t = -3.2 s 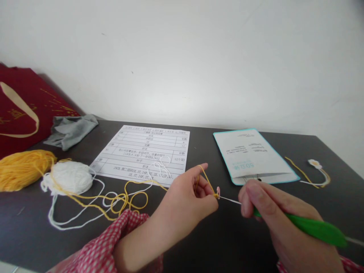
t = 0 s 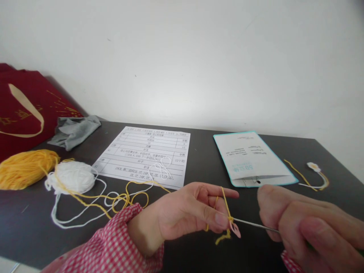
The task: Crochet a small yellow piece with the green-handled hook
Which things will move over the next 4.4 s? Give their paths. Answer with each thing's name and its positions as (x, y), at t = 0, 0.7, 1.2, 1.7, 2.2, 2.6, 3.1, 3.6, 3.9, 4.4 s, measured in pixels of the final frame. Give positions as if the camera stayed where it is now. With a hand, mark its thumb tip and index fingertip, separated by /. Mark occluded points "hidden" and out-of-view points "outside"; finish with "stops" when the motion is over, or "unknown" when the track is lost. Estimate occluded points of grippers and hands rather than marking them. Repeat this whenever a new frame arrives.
green-handled crochet hook: hidden (292, 216) (273, 185) (307, 210) (232, 208) (244, 236) (243, 235) (236, 212) (235, 213) (291, 213)
yellow crochet piece with pink stitch marker: (230, 225) (224, 199) (231, 203) (230, 202) (220, 190) (216, 183) (225, 191) (223, 196) (219, 194) (217, 197)
left hand: (234, 231)/(244, 199) (236, 203)/(213, 159) (242, 211)/(213, 163) (242, 209)/(216, 162) (227, 189)/(202, 156) (219, 179)/(197, 153) (230, 191)/(199, 152) (231, 198)/(222, 171) (221, 195)/(208, 159) (222, 200)/(212, 167)

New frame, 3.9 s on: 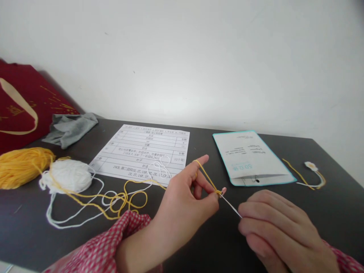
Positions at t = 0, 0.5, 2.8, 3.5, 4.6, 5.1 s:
green-handled crochet hook: (236, 212) (293, 212) (250, 224) (328, 234) (278, 184) (300, 201)
yellow crochet piece with pink stitch marker: (220, 193) (217, 196) (226, 214) (225, 218) (229, 203) (227, 203)
left hand: (222, 194)/(208, 158) (222, 198)/(212, 166) (232, 223)/(239, 180) (224, 221)/(243, 193) (246, 210)/(213, 163) (242, 208)/(214, 165)
right hand: (238, 233)/(231, 232) (250, 186)/(251, 217) outside (290, 195)/(286, 251) (241, 165)/(260, 201) (253, 171)/(268, 215)

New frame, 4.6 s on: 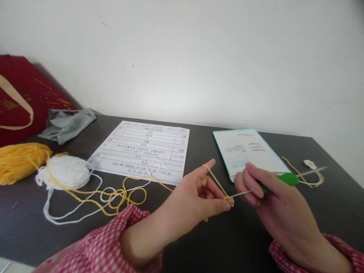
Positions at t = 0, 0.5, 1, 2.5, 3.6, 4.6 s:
green-handled crochet hook: (280, 180) (302, 198) (254, 249) (232, 204) (293, 249) (267, 189)
yellow crochet piece with pink stitch marker: (229, 200) (227, 200) (214, 183) (219, 188) (215, 199) (218, 194)
left hand: (246, 207)/(213, 160) (242, 205)/(214, 162) (215, 181)/(200, 153) (224, 187)/(206, 152) (219, 197)/(223, 166) (225, 197)/(228, 164)
right hand: (242, 161)/(261, 198) (254, 168)/(268, 212) (228, 208)/(225, 225) (233, 241)/(226, 230) (254, 213)/(252, 239) (241, 168)/(246, 195)

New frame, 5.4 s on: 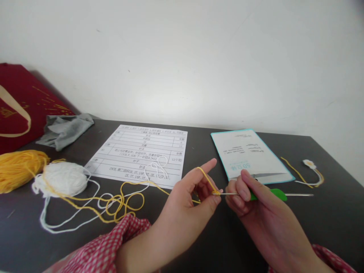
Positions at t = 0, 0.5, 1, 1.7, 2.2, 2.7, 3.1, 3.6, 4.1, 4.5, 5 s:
green-handled crochet hook: (272, 194) (259, 258) (250, 230) (263, 241) (342, 252) (321, 220) (343, 247) (308, 255) (291, 210) (276, 190) (303, 203)
yellow crochet piece with pink stitch marker: (217, 193) (218, 193) (223, 210) (225, 231) (226, 232) (227, 232) (225, 230) (225, 230) (223, 206) (228, 207) (228, 205)
left hand: (222, 197)/(218, 163) (233, 196)/(205, 159) (234, 223)/(232, 176) (227, 238)/(246, 206) (226, 238)/(249, 208) (227, 239)/(249, 206) (226, 238)/(247, 204) (221, 235)/(246, 207) (238, 215)/(221, 166) (246, 216)/(220, 169) (242, 213)/(222, 168)
right hand: (240, 174)/(246, 199) (225, 211)/(227, 228) outside/(251, 268) (310, 262)/outside (294, 219)/(289, 271) (283, 190)/(287, 249) (294, 209)/(290, 262) (308, 228)/outside (258, 178)/(257, 221) (243, 168)/(259, 206) (264, 172)/(272, 220)

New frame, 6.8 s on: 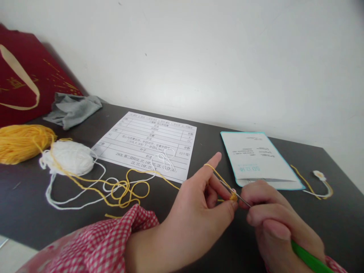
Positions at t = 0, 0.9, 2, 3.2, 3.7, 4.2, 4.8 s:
green-handled crochet hook: (296, 249) (287, 258) (307, 200) (258, 221) (234, 211) (232, 210) (255, 244)
yellow crochet piece with pink stitch marker: (234, 197) (236, 198) (244, 213) (231, 197) (219, 184) (217, 181) (218, 179)
left hand: (241, 205)/(219, 155) (254, 207)/(217, 156) (268, 233)/(233, 170) (234, 203)/(222, 161) (218, 187)/(222, 187) (214, 185)/(217, 184) (213, 183)/(217, 187)
right hand: (269, 229)/(249, 230) (259, 235)/(247, 233) (280, 175)/(283, 226) (283, 250)/(269, 251) (233, 236)/(232, 234) (232, 226)/(232, 229) (237, 222)/(232, 227)

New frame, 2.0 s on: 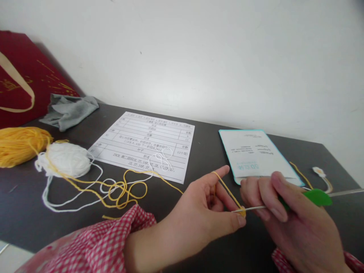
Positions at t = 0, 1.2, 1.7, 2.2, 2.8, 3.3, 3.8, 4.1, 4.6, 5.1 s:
green-handled crochet hook: (304, 198) (255, 220) (231, 210) (229, 209) (252, 244) (252, 241) (243, 211) (237, 212) (248, 216) (243, 215)
yellow crochet piece with pink stitch marker: (242, 212) (229, 196) (216, 183) (214, 180) (215, 178) (224, 184) (231, 186) (228, 188) (227, 189) (224, 185)
left hand: (266, 233)/(231, 168) (232, 202)/(220, 160) (215, 186)/(220, 186) (212, 184)/(215, 183) (210, 182)/(214, 186) (223, 189)/(215, 154) (231, 188)/(215, 146) (226, 193)/(208, 144) (235, 188)/(214, 155) (230, 184)/(210, 150)
right hand: (277, 173)/(281, 224) (279, 250)/(266, 251) (229, 236)/(229, 234) (228, 226)/(230, 228) (233, 221)/(230, 227) (232, 224)/(229, 220) (244, 235)/(233, 225) (229, 234)/(228, 225) (234, 225)/(233, 228) (233, 219)/(235, 228)

